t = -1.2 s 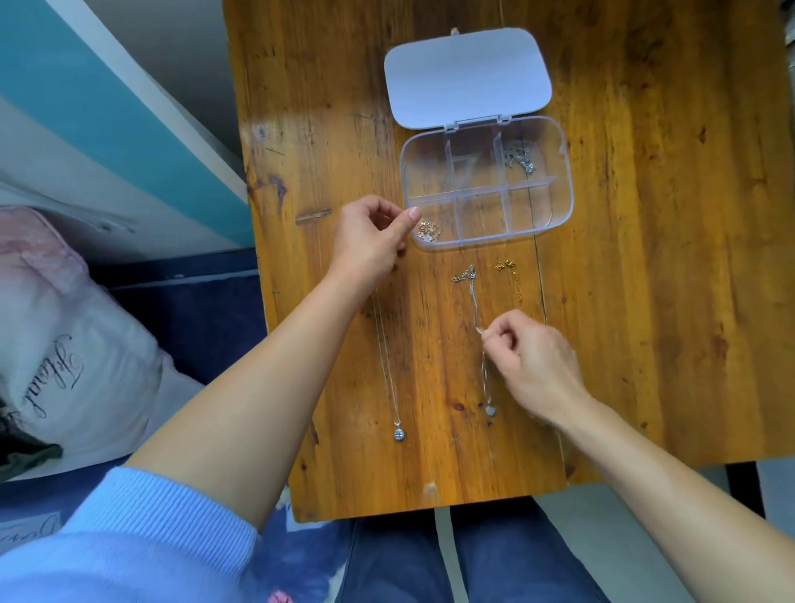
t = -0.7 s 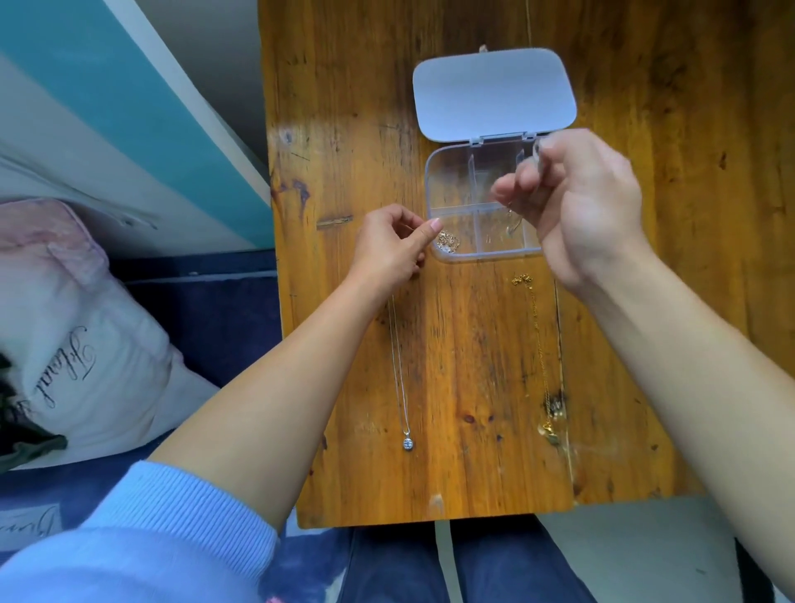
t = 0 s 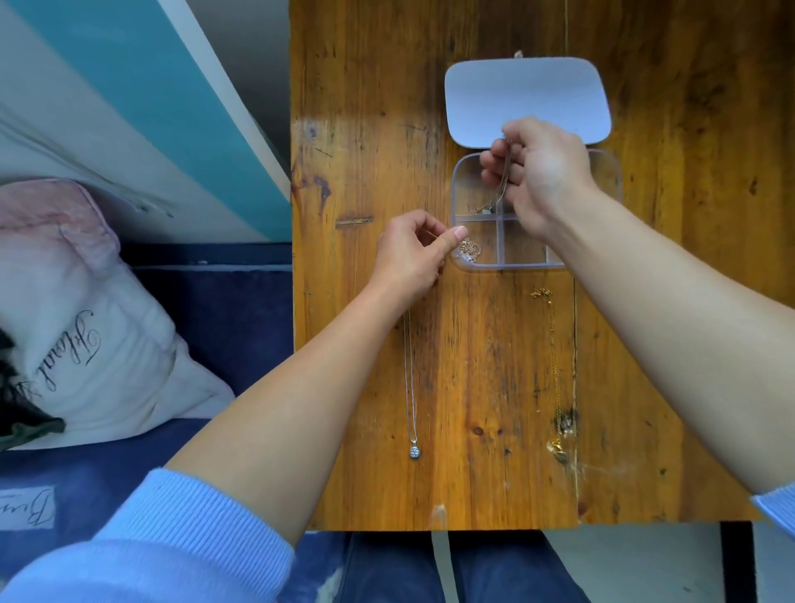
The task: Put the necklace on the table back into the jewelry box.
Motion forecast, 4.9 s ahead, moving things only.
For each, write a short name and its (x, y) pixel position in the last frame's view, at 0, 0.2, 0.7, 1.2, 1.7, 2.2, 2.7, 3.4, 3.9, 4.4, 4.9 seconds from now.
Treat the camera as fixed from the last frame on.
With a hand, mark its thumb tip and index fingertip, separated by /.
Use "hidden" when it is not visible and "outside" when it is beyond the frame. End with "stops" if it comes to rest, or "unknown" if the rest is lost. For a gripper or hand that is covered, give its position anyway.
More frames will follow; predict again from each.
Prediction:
silver necklace with small pendant: (501, 193) (485, 205) stops
gold necklace with red pendant: (550, 370) (550, 370) (550, 370) (556, 362) (621, 274) (684, 188) (546, 239) (522, 244) stops
silver necklace with round crystal pendant: (410, 373) (410, 373) (410, 373) (410, 373) (410, 373) (410, 373) (410, 373) (410, 373) (417, 361) (413, 383) (474, 384)
left hand: (464, 227)/(448, 239) (465, 229)/(448, 239) (511, 266)/(506, 255) (497, 266)/(501, 263) (491, 268)/(499, 266) (490, 270)/(498, 265) (496, 265)/(500, 266) (444, 191)/(438, 184) (412, 270)/(394, 272) (398, 274)/(389, 288) (407, 322)/(396, 330)
right hand: (504, 134)/(500, 133) (513, 149)/(501, 149) (548, 420)/(569, 408) (570, 389)/(573, 403) (667, 209)/(686, 229) (778, 68)/outside (556, 201)/(553, 206) (621, 205)/(608, 204) (417, 419)/(433, 412) (440, 453)/(441, 458) (530, 430)/(538, 436)

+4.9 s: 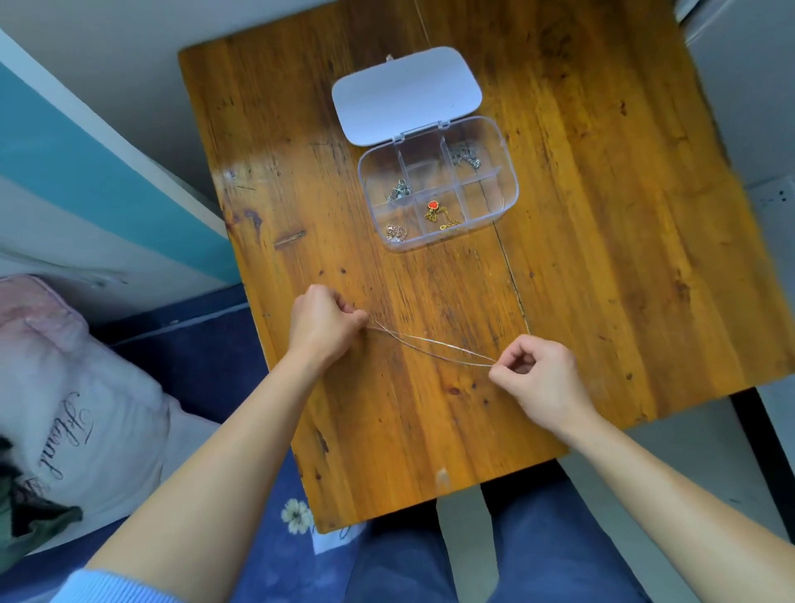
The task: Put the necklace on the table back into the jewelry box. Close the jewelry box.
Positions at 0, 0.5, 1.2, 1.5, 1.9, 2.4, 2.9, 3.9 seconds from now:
silver necklace with round crystal pendant: (431, 347) (620, 226) (721, 226) (707, 191) stops
clear jewelry box with white lid: (425, 149) (425, 149) (425, 149) (425, 149) (425, 149) (425, 149) (434, 131) (442, 183)
left hand: (361, 313)/(353, 322) (533, 159)/(532, 144) (671, 133)/(694, 135) (665, 122)/(665, 111) (453, 152)/(439, 150) (370, 217)/(359, 210) (373, 219)/(370, 209) (401, 187)/(355, 162)
right hand: (495, 373)/(501, 375) (654, 286)/(658, 278) (725, 307)/(729, 309) (740, 285)/(744, 279) (581, 162)/(577, 164) (473, 51)/(456, 57) (499, 26)/(497, 13) (527, 200)/(509, 170)

